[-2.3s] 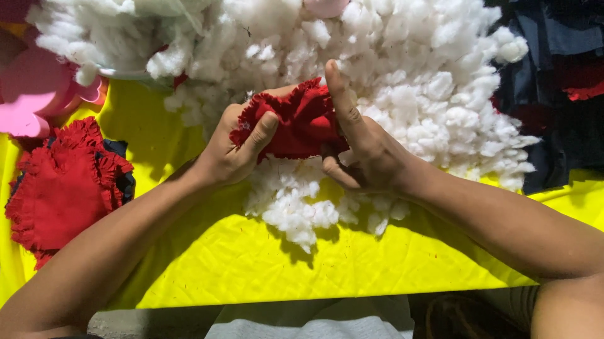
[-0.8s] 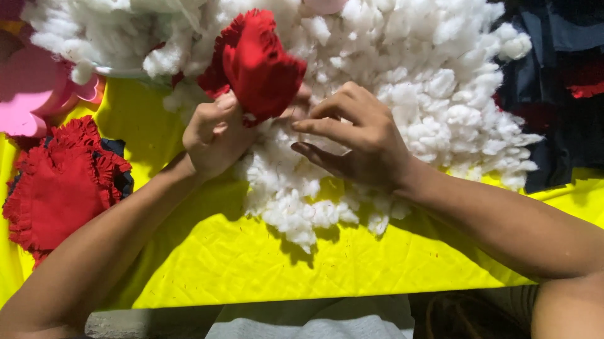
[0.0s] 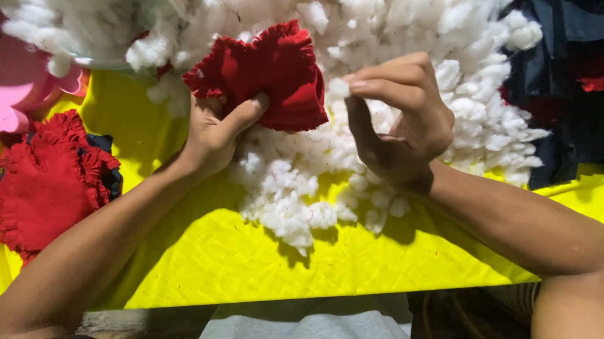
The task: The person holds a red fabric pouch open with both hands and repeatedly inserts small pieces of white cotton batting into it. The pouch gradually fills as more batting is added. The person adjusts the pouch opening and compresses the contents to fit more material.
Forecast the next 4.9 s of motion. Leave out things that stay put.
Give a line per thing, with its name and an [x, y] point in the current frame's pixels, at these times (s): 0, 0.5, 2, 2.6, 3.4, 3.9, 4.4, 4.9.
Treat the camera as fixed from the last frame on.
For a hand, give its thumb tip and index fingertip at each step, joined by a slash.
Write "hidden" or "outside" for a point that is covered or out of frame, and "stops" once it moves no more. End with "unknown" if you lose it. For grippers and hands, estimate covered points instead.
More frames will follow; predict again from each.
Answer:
red frilled fabric pouch: [269, 77] [265, 85] [267, 94] [266, 99] [268, 99] [282, 107] [282, 102] [288, 137]
small white cotton tuft: [340, 89] [324, 103] hidden hidden hidden hidden hidden hidden
left hand: [263, 99]/[255, 96] [274, 110]/[266, 98] [271, 106]/[268, 89] [270, 100]/[271, 88] [252, 92]/[254, 109] [258, 94]/[241, 129] [259, 88]/[241, 123] [285, 114]/[287, 117]
right hand: [351, 97]/[354, 92] [323, 103]/[341, 84] [298, 131]/[334, 68] [296, 140]/[317, 71] [298, 151]/[311, 78] [306, 171]/[300, 171] [297, 163]/[306, 163] [357, 143]/[342, 124]

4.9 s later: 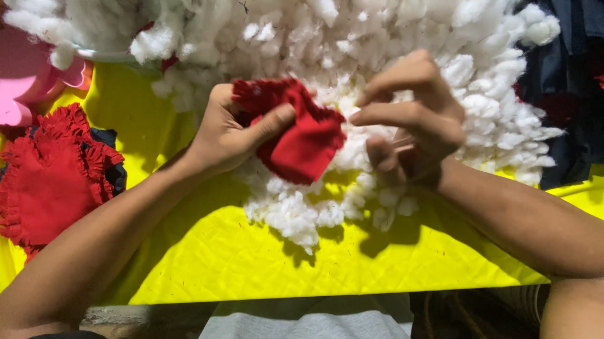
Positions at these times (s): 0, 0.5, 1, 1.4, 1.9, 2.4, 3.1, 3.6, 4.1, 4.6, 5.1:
red frilled fabric pouch: [294, 132] [299, 149] [299, 158] [301, 163] [287, 83] [272, 65] [261, 61] [256, 58] [307, 100] [308, 101] [301, 104]
left hand: [292, 108]/[294, 111] [306, 131]/[283, 144] [311, 139]/[274, 147] [304, 137]/[278, 145] [264, 82]/[268, 66] [288, 100]/[274, 64] [283, 91]/[267, 90] [277, 87]/[245, 68] [280, 100]/[270, 98] [282, 112]/[283, 99] [287, 103]/[282, 90]
right hand: [367, 138]/[351, 119] [335, 152]/[319, 103] [303, 157]/[295, 97] [298, 168]/[280, 117] [371, 83]/[370, 109] [305, 133]/[332, 114] [311, 110]/[327, 87] [317, 92]/[325, 78] [348, 110]/[368, 113] [348, 116]/[368, 102] [329, 129]/[358, 86]

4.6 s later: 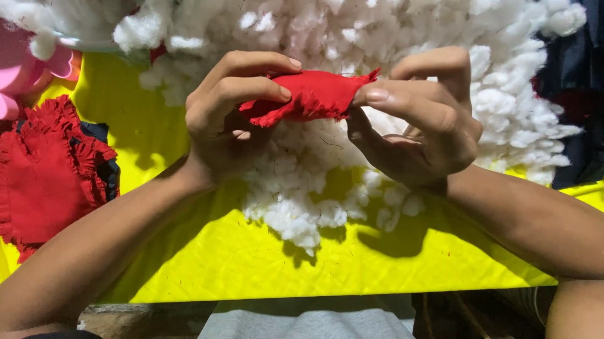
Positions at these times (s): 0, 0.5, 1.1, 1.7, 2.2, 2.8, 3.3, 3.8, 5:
red frilled fabric pouch: [311, 96] [303, 98] [305, 95] [301, 94] [237, 58] [271, 77] [298, 94] [298, 97] [302, 141]
small white cotton tuft: hidden hidden hidden hidden hidden [335, 95] [344, 100] [323, 110] [314, 107]
left hand: [283, 107]/[283, 93] [288, 96]/[283, 83] [283, 95]/[276, 82] [280, 96]/[272, 83] [246, 64]/[218, 41] [270, 82]/[278, 51] [290, 117]/[303, 67] [293, 124]/[304, 71] [290, 149]/[314, 116]
right hand: [354, 112]/[377, 97] [333, 126]/[366, 80] [345, 127]/[392, 104] [355, 128]/[354, 112] [320, 102]/[322, 98] [354, 132]/[359, 101] [375, 88]/[365, 94] [321, 130]/[333, 111] [326, 114]/[327, 97]

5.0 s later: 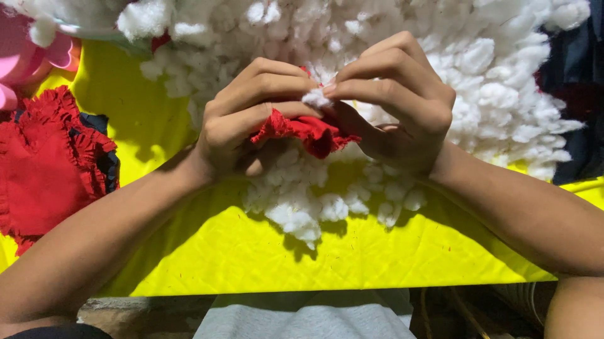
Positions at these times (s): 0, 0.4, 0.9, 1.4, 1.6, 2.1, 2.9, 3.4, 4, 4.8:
red frilled fabric pouch: [304, 132] [293, 99] [297, 113] [296, 103] [297, 105] [291, 108] [295, 114] [289, 115] [282, 119] [283, 115]
small white cotton tuft: [316, 98] [350, 108] [320, 127] hidden hidden hidden hidden hidden hidden hidden
left hand: [292, 140]/[316, 107] [292, 99]/[312, 81] [281, 150]/[318, 82] [292, 107]/[318, 79] [296, 113]/[316, 83] [293, 128]/[317, 89] [305, 128]/[315, 90] [307, 128]/[321, 93] [317, 115]/[326, 99] [299, 113]/[316, 90]
right hand: [329, 104]/[329, 88] [366, 108]/[373, 111] [317, 125]/[322, 113] [322, 110]/[321, 106] [321, 110]/[317, 110] [309, 113]/[322, 110] [316, 122]/[317, 119] [310, 112]/[321, 107] [313, 128]/[326, 126] [317, 119]/[327, 118]

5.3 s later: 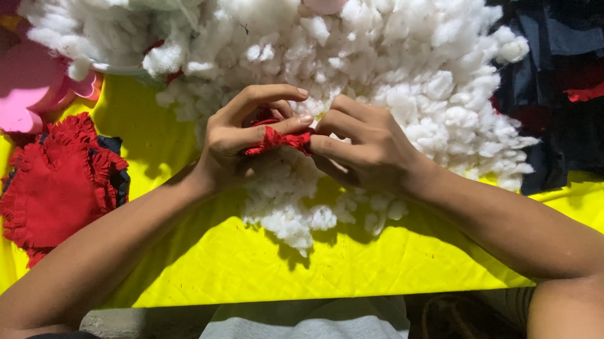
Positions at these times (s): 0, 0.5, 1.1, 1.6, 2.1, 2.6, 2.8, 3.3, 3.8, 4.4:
red frilled fabric pouch: [278, 137] [279, 137] [283, 138] [278, 122] [256, 100] [286, 135] [284, 134] [261, 106] [272, 129] [291, 152]
small white cotton tuft: hidden hidden hidden hidden hidden [311, 111] [307, 109] [304, 94] [302, 77] [320, 112]
left hand: [298, 146]/[308, 118] [303, 140]/[313, 122] [300, 144]/[312, 122] [293, 127]/[288, 103] [275, 107]/[263, 89] [292, 136]/[306, 122] [292, 134]/[303, 121] [281, 113]/[278, 103] [286, 137]/[282, 83] [302, 164]/[310, 113]
right hand: [306, 140]/[316, 144] [307, 144]/[315, 147] [305, 151]/[307, 146] [330, 132]/[324, 129] [311, 112]/[315, 100] [317, 121]/[314, 100] [313, 120]/[310, 103] [327, 92]/[324, 91] [316, 104]/[330, 75] [324, 111]/[324, 103]

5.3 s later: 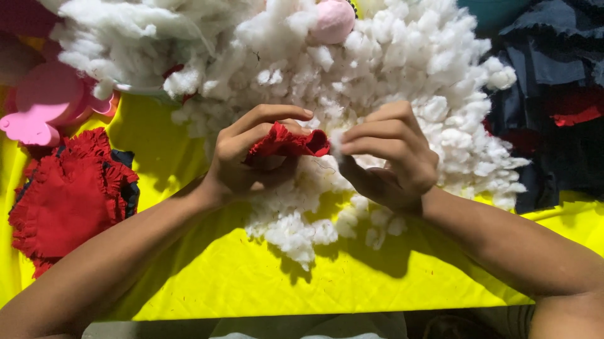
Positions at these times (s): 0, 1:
left hand: [300, 148]/[303, 130] [275, 153]/[306, 123]
right hand: [337, 154]/[345, 148] [307, 161]/[312, 141]

